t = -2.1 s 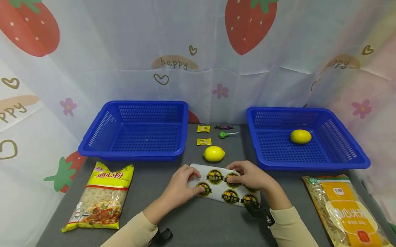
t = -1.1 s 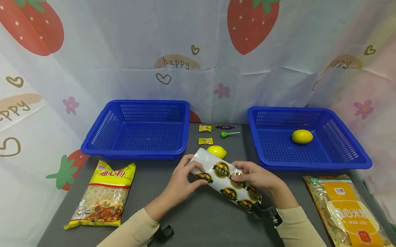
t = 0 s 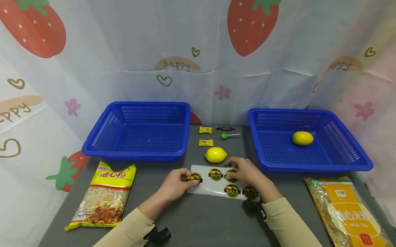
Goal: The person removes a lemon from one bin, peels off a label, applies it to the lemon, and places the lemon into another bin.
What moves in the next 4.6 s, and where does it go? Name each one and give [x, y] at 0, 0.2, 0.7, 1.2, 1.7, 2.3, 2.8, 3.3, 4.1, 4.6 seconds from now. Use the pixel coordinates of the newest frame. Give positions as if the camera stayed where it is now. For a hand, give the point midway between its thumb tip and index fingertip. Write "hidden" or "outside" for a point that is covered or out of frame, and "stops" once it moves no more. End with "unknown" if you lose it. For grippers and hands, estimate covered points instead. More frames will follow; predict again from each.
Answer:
yellow lemon: [216, 155] [216, 155] [216, 155] [215, 155] [218, 156] [217, 168] stops
round black and gold label: [195, 179] [195, 181] [195, 182] [203, 172] [205, 169] [205, 168] [207, 169] stops
left hand: [193, 178] [193, 180] [193, 181] [202, 174] [204, 169] [206, 168] [206, 168] stops
right hand: [221, 168] [219, 169] [221, 162] [210, 150] [213, 149] [213, 160] stops

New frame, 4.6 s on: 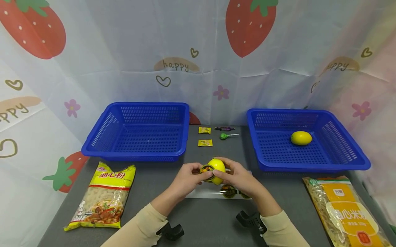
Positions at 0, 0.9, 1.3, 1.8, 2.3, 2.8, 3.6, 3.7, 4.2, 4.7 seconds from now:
round black and gold label: [207, 172] [210, 170] [210, 171] [213, 171] [215, 172] [217, 173] stops
right hand: [210, 162] [213, 160] [212, 161] [213, 162] [214, 163] [217, 163] [218, 160] [218, 161] [218, 162] [252, 144]

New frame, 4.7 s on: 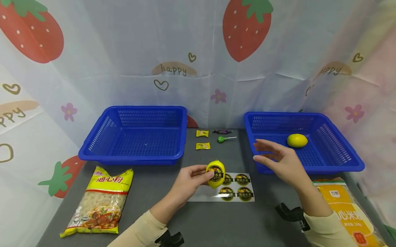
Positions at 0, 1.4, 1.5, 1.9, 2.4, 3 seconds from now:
yellow lemon: [215, 174] [229, 170] [234, 168] [255, 161] [270, 155] [316, 156]
round black and gold label: [215, 173] [230, 169] [235, 167] [256, 157] [268, 147] [310, 158]
left hand: [210, 166] [222, 162] [227, 161] [247, 155] [253, 147] [251, 151]
right hand: [250, 147] [333, 153] stops

